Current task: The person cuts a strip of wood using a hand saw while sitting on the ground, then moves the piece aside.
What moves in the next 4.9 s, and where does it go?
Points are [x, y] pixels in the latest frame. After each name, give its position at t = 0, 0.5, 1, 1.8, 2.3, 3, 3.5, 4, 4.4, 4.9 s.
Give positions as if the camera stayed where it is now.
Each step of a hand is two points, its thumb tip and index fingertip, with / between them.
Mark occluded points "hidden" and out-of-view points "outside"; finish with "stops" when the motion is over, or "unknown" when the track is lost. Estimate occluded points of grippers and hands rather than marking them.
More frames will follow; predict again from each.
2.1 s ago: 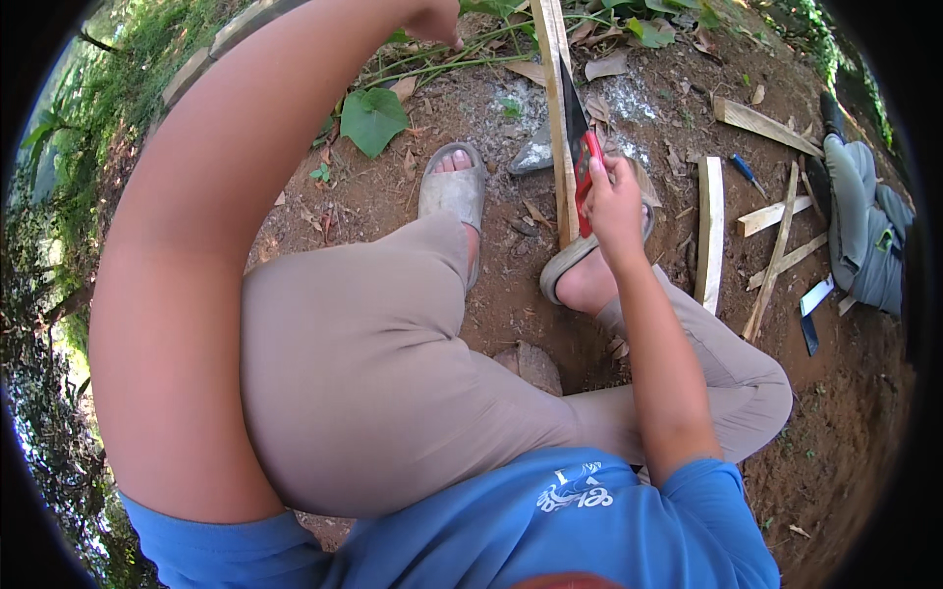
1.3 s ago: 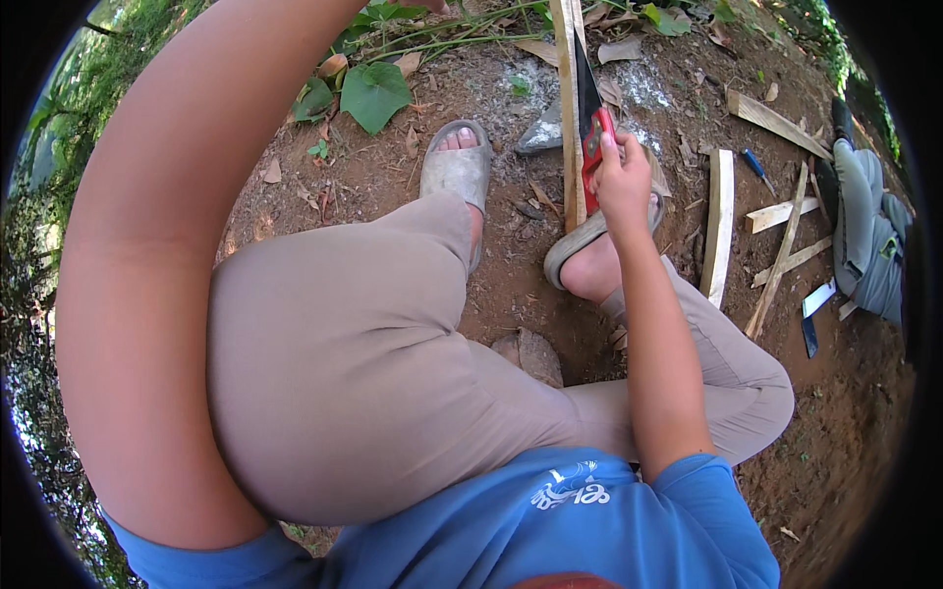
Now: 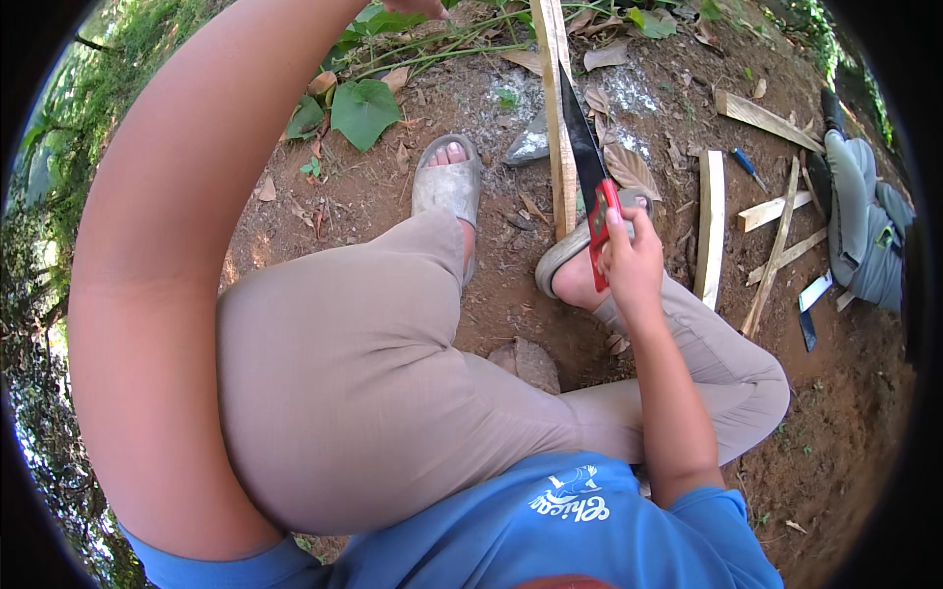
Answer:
hand saw with red handle: [595, 180] [592, 188] [589, 169] [585, 104] [610, 188] [608, 125] [629, 168] [629, 162] [605, 137] [608, 132]
left hand: [447, 18]/[416, 2] [446, 19]/[415, 5] [426, 15]/[395, 4] [455, 17]/[423, 4] [439, 14]/outside [457, 6]/outside [455, 9]/outside [462, 6]/outside [457, 16]/[422, 2] [448, 14]/[415, 2]
right hand: [611, 208]/[605, 215] [607, 215]/[601, 225] [603, 193]/[599, 203] [593, 125]/[589, 137] [622, 270]/[643, 213] [645, 145]/[629, 125] [674, 195]/[660, 164] [669, 197]/[655, 166] [637, 161]/[629, 137] [641, 161]/[631, 139]

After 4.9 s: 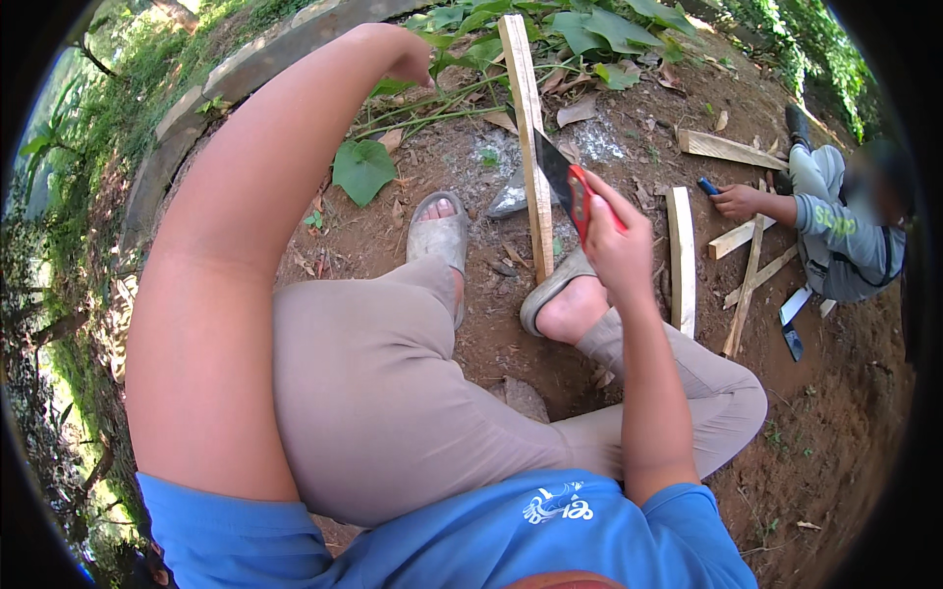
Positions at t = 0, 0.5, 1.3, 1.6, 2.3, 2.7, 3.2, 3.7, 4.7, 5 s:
hand saw with red handle: [566, 180] [595, 210] [593, 232] [566, 187] [581, 206] [583, 203] [584, 197] [574, 184] [573, 181] [579, 199]
left hand: [429, 86]/[401, 75] [433, 91]/[402, 79] [424, 89]/[400, 73] [432, 92]/[406, 77] [414, 105]/[395, 90] [443, 108]/[424, 89] [452, 111]/[434, 90] [441, 119]/[427, 98] [423, 109]/[408, 91] [424, 109]/[407, 88]
right hand: [595, 200]/[587, 183] [633, 219]/[617, 195] [641, 270]/[625, 242] [593, 215]/[584, 194] [599, 250]/[593, 219] [595, 236]/[591, 209] [596, 231]/[590, 205] [579, 216]/[572, 191] [588, 218]/[580, 190] [596, 236]/[588, 210]

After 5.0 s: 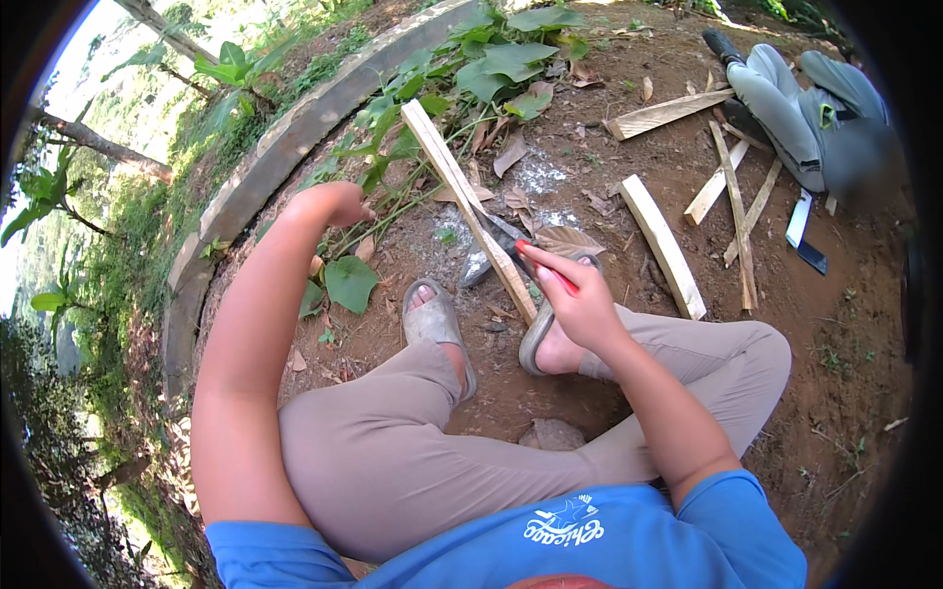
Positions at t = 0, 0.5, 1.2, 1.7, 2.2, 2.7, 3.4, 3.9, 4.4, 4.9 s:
hand saw with red handle: [514, 247] [512, 249] [498, 239] [503, 242] [501, 232] [496, 237] [529, 277] [523, 273] [520, 261] [519, 264]
left hand: [372, 218]/[355, 203] [374, 209]/[354, 203] [387, 202]/[372, 197] [385, 201]/[367, 195] [381, 204]/[364, 199] [376, 209]/[357, 205] [377, 212]/[357, 211] [370, 213]/[348, 211] [380, 204]/[358, 200] [371, 214]/[353, 210]
right hand: [541, 273]/[526, 253] [536, 275]/[523, 252] [517, 260]/[504, 241] [527, 265]/[515, 244] [514, 259]/[512, 236] [514, 268]/[510, 244] [553, 299]/[543, 275] [539, 299]/[535, 271] [540, 291]/[537, 266] [538, 280]/[527, 257]

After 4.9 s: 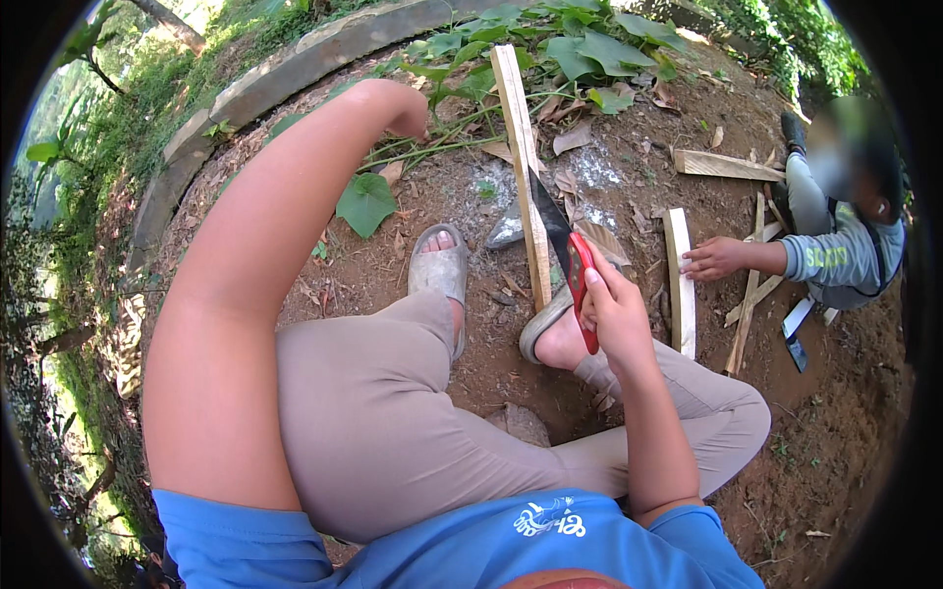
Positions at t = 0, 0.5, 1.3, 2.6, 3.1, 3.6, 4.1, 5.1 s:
hand saw with red handle: [567, 247] [563, 240] [550, 224] [552, 209] [556, 220] [557, 230] [559, 222] [553, 215]
left hand: [424, 136]/[403, 125] [437, 132]/[410, 120] [442, 132]/[415, 119] stops
right hand: [582, 271]/[576, 243] [577, 271]/[577, 247] [566, 257]/[568, 232] [557, 233]/[562, 208] [562, 248]/[566, 225] [567, 258]/[571, 231] [566, 248]/[569, 224] [558, 241]/[561, 218]

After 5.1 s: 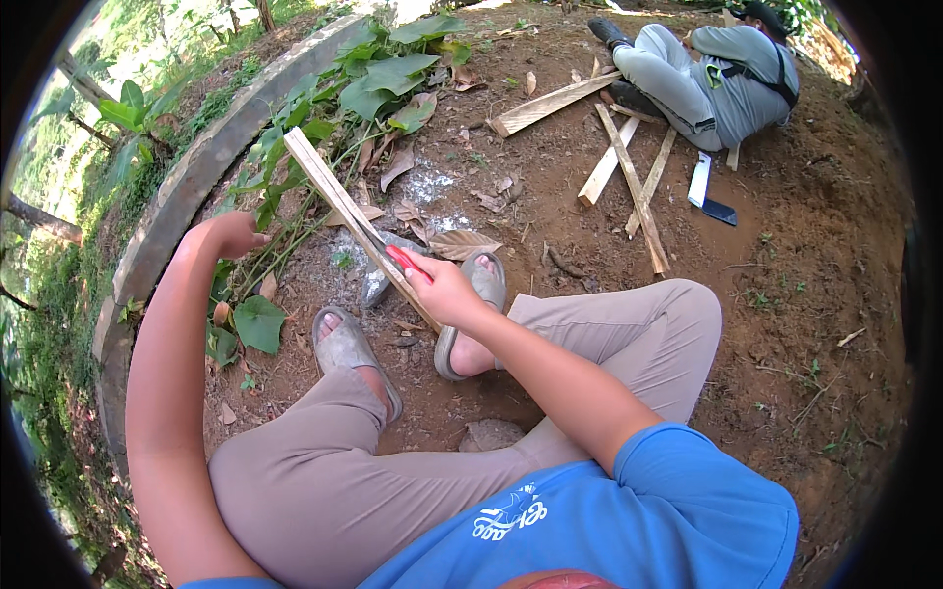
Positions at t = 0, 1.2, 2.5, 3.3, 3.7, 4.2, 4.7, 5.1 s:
hand saw with red handle: [392, 253] [387, 249] [416, 269] [383, 244] [409, 269] [425, 282] [416, 279] [389, 248]
right hand: [407, 272]/[401, 251] [404, 269]/[399, 251] [436, 291]/[427, 267] [396, 263]/[392, 242] [432, 291]/[424, 266] [455, 299]/[441, 276] [440, 298]/[430, 277] [406, 269]/[401, 246]

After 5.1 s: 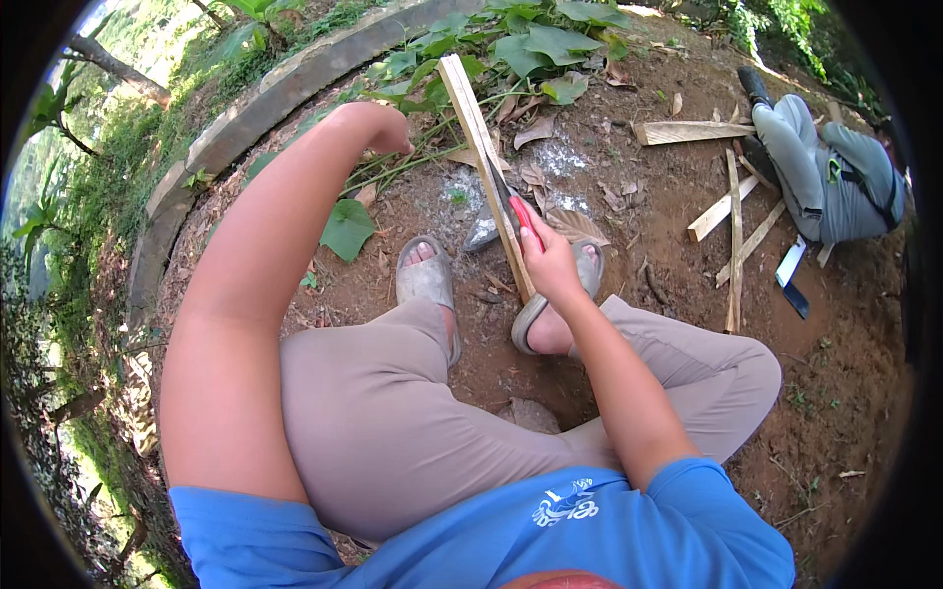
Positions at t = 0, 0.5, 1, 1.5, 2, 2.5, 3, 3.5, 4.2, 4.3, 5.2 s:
hand saw with red handle: [513, 205] [509, 197] [518, 223] [533, 258] [497, 183] [523, 237] [518, 231] [496, 178] [507, 198] [502, 199] [527, 243]
left hand: [411, 152]/[386, 143] [405, 148]/[379, 142] [404, 153]/[378, 142] [406, 147]/[381, 137] [390, 157]/[372, 142] [389, 153]/[370, 140] [394, 155]/[375, 144] [392, 151]/[370, 142] [390, 157]/[368, 147] [385, 161]/[363, 151] [393, 161]/[367, 151]
right hand: [523, 230]/[523, 207] [520, 223]/[519, 204] [537, 249]/[532, 227] [551, 291]/[549, 263] [503, 205]/[507, 181] [537, 269]/[538, 239] [529, 260]/[529, 231] [500, 203]/[505, 178] [515, 226]/[519, 196] [513, 231]/[516, 197] [535, 260]/[534, 243]

